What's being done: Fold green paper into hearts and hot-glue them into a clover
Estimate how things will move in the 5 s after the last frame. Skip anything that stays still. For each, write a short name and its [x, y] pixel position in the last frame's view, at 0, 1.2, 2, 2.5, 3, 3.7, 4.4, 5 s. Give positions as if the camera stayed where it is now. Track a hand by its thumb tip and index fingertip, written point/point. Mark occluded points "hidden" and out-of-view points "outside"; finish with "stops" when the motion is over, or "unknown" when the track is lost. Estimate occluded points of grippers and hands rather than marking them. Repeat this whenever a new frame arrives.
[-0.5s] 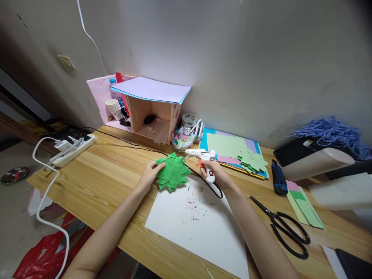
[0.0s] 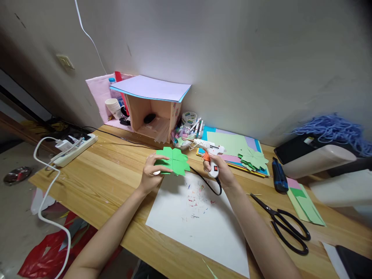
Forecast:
large dark green paper clover: [173, 160] [176, 177] [176, 177] [175, 178] [177, 176] [176, 151] [178, 151] [179, 152]
white hot glue gun: [212, 151] [220, 149] [233, 144] [232, 146] [232, 145] [207, 160] stops
left hand: [168, 170]/[171, 172] [173, 164]/[171, 165] [183, 134]/[188, 132] [170, 170]/[165, 163] [173, 169]/[174, 167] [167, 149]/[169, 147] [169, 148]/[170, 146] [170, 148]/[171, 147]
right hand: [209, 154]/[203, 159] [218, 151]/[213, 157] [231, 145]/[228, 152] [230, 146]/[224, 148] [230, 146]/[224, 147] [206, 165]/[203, 171] [204, 161]/[201, 170] [207, 161]/[207, 170]

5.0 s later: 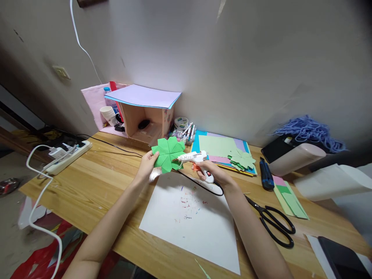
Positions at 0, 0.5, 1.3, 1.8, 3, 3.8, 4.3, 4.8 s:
large dark green paper clover: [169, 154] [173, 158] [174, 174] [170, 182] stops
left hand: [162, 152]/[164, 151] [166, 154]/[167, 152] [167, 161]/[168, 165] [170, 167]/[168, 170] [167, 164]/[168, 165] stops
right hand: [195, 163]/[196, 171] [196, 161]/[195, 170] [195, 160]/[195, 171] [191, 164]/[192, 174] [190, 167]/[193, 178] [189, 166]/[192, 177] [190, 165]/[193, 175] [193, 162]/[192, 171]

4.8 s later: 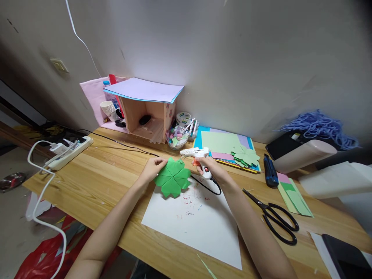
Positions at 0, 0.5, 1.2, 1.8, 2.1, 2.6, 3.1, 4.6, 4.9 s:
large dark green paper clover: [173, 177] [166, 164] [205, 164] [211, 164] [213, 168] [211, 174] [211, 174] [215, 175] [220, 175]
white hot glue gun: [198, 157] [231, 141] [263, 200] [254, 196] [255, 196] [220, 178] [131, 151] [127, 151] [127, 151]
left hand: [169, 161]/[169, 164] [159, 154]/[160, 156] [202, 164]/[199, 160] [207, 164]/[205, 160] [209, 164]/[207, 163] [190, 174]/[193, 170] [127, 168]/[128, 163] [211, 175]/[204, 159] [218, 174]/[213, 165]
right hand: [196, 158]/[195, 167] [228, 145]/[221, 149] [250, 200]/[239, 198] [245, 199]/[232, 197] [246, 199]/[233, 197] [209, 186]/[200, 183] [124, 163]/[129, 158] [252, 179]/[249, 176] [260, 157]/[264, 154]

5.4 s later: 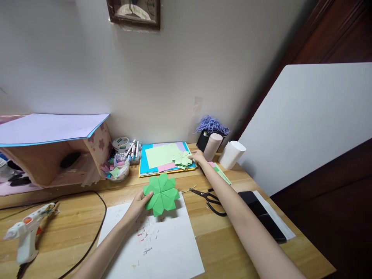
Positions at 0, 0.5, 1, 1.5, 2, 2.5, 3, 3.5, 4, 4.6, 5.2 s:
large dark green paper clover: [161, 194] [159, 194] [159, 195] [156, 197] [155, 202] [157, 201] [157, 199] [156, 200] [157, 203] [158, 209] [159, 205]
light green paper clover: [183, 158] [181, 157] [175, 179] [163, 197] [161, 198] [162, 198] [174, 182] [159, 198] [160, 200] [164, 188] [160, 181]
left hand: [154, 192]/[157, 190] [151, 191]/[155, 189] [151, 192]/[156, 189] [149, 192]/[156, 192] [154, 197]/[158, 195] [155, 195]/[158, 194] [153, 196]/[155, 193] [149, 191]/[155, 193] [151, 193]/[155, 197] [163, 199]/[162, 189] [160, 183]/[160, 180]
right hand: [188, 155]/[190, 154] [187, 150]/[189, 151] [186, 173]/[188, 171] [174, 190]/[178, 187] [172, 192]/[176, 190] [173, 191]/[177, 187] [185, 183]/[187, 179] [171, 196]/[176, 189] [171, 197]/[176, 190] [176, 193]/[178, 185] [225, 208]/[218, 201]

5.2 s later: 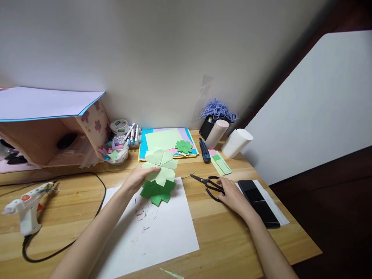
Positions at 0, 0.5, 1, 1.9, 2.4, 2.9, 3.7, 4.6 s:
light green paper clover: [160, 166] [159, 168] [162, 173] [162, 175] [161, 173] [161, 172] [161, 172] [172, 181]
black scissors: [209, 185] [205, 165] [185, 185] [185, 190] [186, 190] [186, 190] [204, 168] [195, 175]
left hand: [160, 168]/[159, 165] [158, 168]/[158, 164] [160, 172]/[159, 170] [162, 172]/[161, 171] [161, 171]/[158, 171] [161, 171]/[158, 170] [161, 172]/[159, 170] [168, 170]/[168, 176]
right hand: [223, 194]/[217, 187] [199, 175]/[198, 172] [192, 179]/[178, 192] [187, 185]/[181, 196] [187, 187]/[182, 198] [180, 189]/[182, 196] [200, 170]/[201, 170] [185, 177]/[189, 176]

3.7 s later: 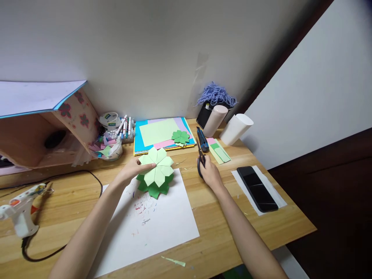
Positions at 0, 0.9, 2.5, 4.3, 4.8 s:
light green paper clover: [156, 166] [169, 174] [166, 161] [155, 160] [155, 157]
black scissors: [201, 158] [192, 166] [194, 172] [172, 191] [173, 192]
left hand: [156, 166]/[155, 164] [162, 163]/[164, 169] [173, 169]/[172, 165] [167, 167]/[165, 172] unknown
right hand: [197, 160]/[199, 160] [182, 169]/[187, 168] [179, 172]/[185, 173] [168, 190]/[165, 195] [166, 191]/[167, 194]

